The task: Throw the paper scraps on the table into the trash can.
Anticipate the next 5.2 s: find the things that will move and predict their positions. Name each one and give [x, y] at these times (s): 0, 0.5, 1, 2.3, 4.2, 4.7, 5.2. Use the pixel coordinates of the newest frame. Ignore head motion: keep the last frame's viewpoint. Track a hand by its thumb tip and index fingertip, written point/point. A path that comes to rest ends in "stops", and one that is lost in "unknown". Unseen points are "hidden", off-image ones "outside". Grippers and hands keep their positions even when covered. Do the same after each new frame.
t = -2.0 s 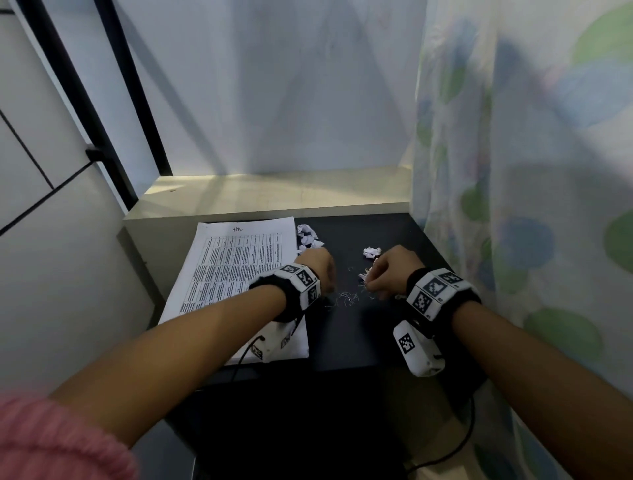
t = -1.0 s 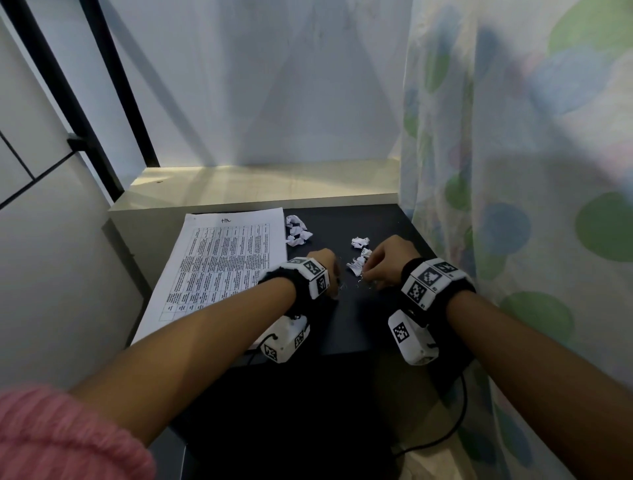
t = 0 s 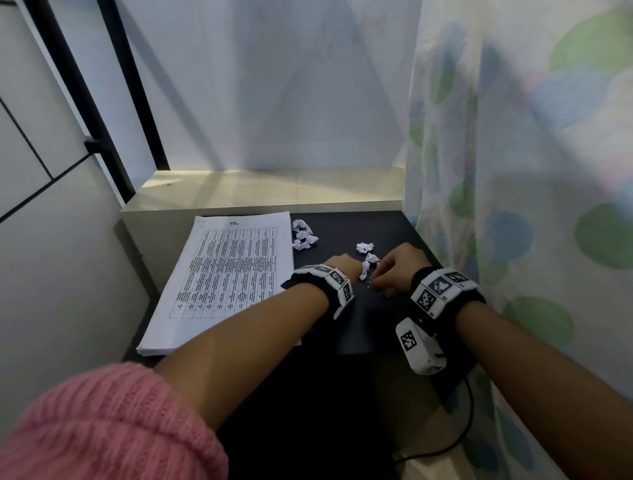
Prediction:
left hand: [350, 278]/[348, 271] [319, 263]/[318, 263] [138, 317]/[125, 318] [123, 434]/[126, 432] [305, 303]/[302, 291] [329, 283]/[328, 279] [316, 275]/[316, 271]
right hand: [371, 286]/[372, 284] [363, 286]/[363, 284] [194, 317]/[196, 317] [140, 445]/[145, 446] [370, 297]/[365, 297] [347, 286]/[342, 285] [334, 269]/[338, 265]

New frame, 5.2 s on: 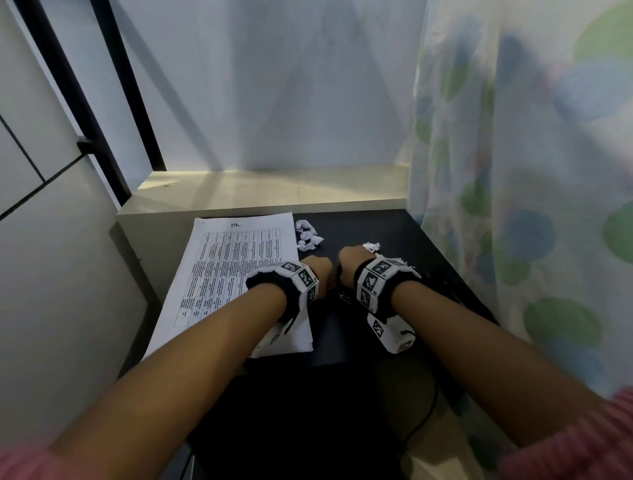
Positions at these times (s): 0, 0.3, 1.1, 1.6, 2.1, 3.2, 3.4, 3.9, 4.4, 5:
bunch of tiny scraps: [344, 299] [343, 300] hidden hidden hidden [363, 307] hidden hidden hidden hidden
left hand: [322, 277]/[322, 273] [324, 290]/[324, 284] [329, 284]/[329, 264] [332, 285]/[331, 279] [336, 285]/[331, 278] [339, 298]/[339, 288] [338, 293]/[335, 282] unknown
right hand: [341, 271]/[345, 267] [356, 291]/[345, 289] [347, 304]/[338, 298] [351, 296]/[342, 300] [355, 312]/[347, 309] [368, 314]/[362, 297] [360, 310]/[352, 303] [366, 309]/[358, 308] [371, 301]/[370, 311] [387, 297]/[382, 295]

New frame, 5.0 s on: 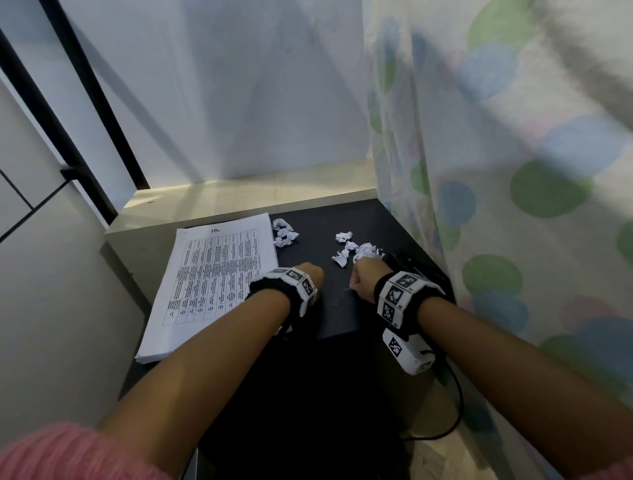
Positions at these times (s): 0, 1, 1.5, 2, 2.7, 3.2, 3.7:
left hand: [314, 285]/[313, 278] [334, 295]/[339, 289] [341, 296]/[336, 285] [341, 281]/[337, 270] [321, 268]/[314, 269] [303, 274]/[304, 275] [305, 277]/[310, 275]
right hand: [356, 278]/[354, 278] [357, 280]/[354, 279] [356, 276]/[360, 277] [359, 279]/[358, 288] [360, 279]/[361, 281] [338, 278]/[335, 278] [335, 285]/[335, 281]

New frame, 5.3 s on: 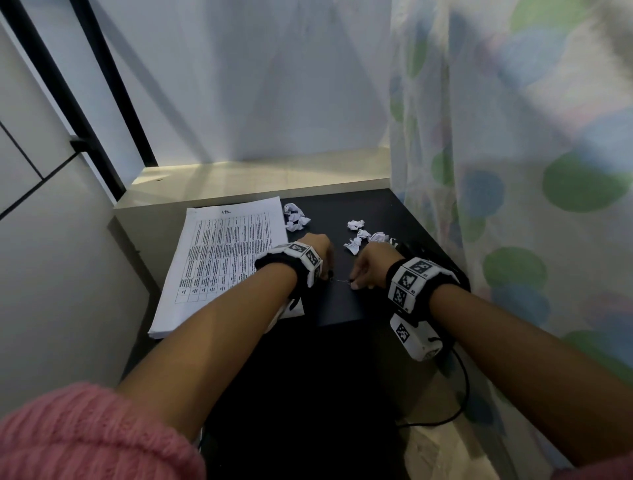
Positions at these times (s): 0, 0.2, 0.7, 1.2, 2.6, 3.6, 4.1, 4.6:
left hand: [322, 273]/[321, 264] [325, 272]/[323, 264] [325, 263]/[322, 254] [325, 268]/[323, 262] [325, 271]/[319, 268] [114, 362]/[122, 368] [136, 424]/[131, 428] [133, 437]/[138, 433]
right hand: [354, 287]/[353, 281] [350, 285]/[353, 281] [350, 275]/[354, 275] [352, 265]/[361, 275] [366, 275]/[370, 285] [116, 363]/[120, 365] [148, 410]/[160, 407] [147, 428]/[160, 422]

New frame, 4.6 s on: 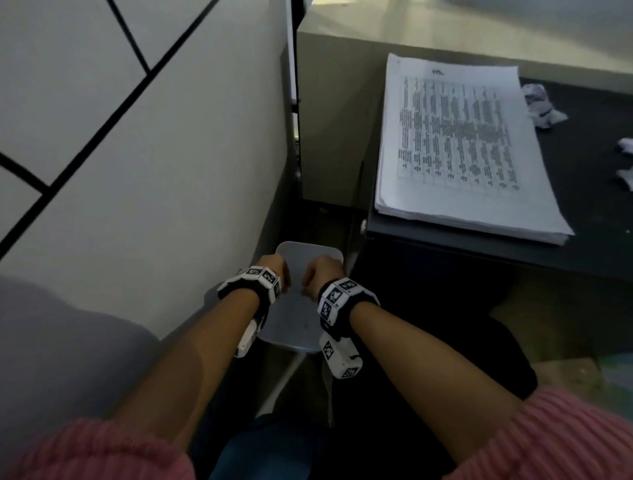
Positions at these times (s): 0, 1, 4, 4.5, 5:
left hand: [283, 286]/[284, 284] [372, 173]/[377, 155] unknown
right hand: [300, 285]/[306, 283] [463, 197]/[438, 172] [614, 229]/[613, 223] [624, 219]/[607, 218] outside

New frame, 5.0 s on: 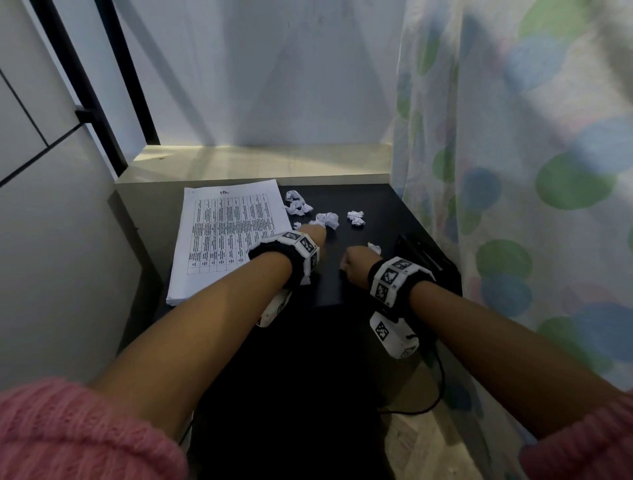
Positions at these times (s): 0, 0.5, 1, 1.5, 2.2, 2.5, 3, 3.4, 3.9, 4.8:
twisted crumpled white paper wad: [297, 204] [297, 204] [297, 204] [297, 204] [297, 204] [297, 204] [297, 204] [297, 204] [297, 204] [315, 218]
crumpled white paper scrap: [313, 232] [313, 232] [313, 232] [313, 232] [313, 232] [313, 232] [313, 232] [313, 232] [328, 222] hidden
small crumpled white paper piece: [374, 248] [374, 248] [374, 248] [374, 248] [374, 248] [374, 248] [374, 248] [374, 248] [356, 232] hidden
left hand: [317, 243]/[313, 239] [244, 256]/[236, 264] [102, 359]/[95, 367] [129, 399]/[130, 403] [129, 390]/[129, 388] [109, 376]/[114, 372] [177, 253]/[187, 245] [281, 233]/[281, 221] [319, 239]/[319, 221] [313, 233]/[316, 214]
right hand: [348, 266]/[355, 278] [276, 265]/[284, 280] [122, 330]/[126, 339] [155, 395]/[152, 399] [142, 400]/[148, 405] [121, 393]/[126, 389] [236, 274]/[239, 272] [344, 286]/[351, 239] [353, 248]/[349, 231] [315, 232]/[316, 214]

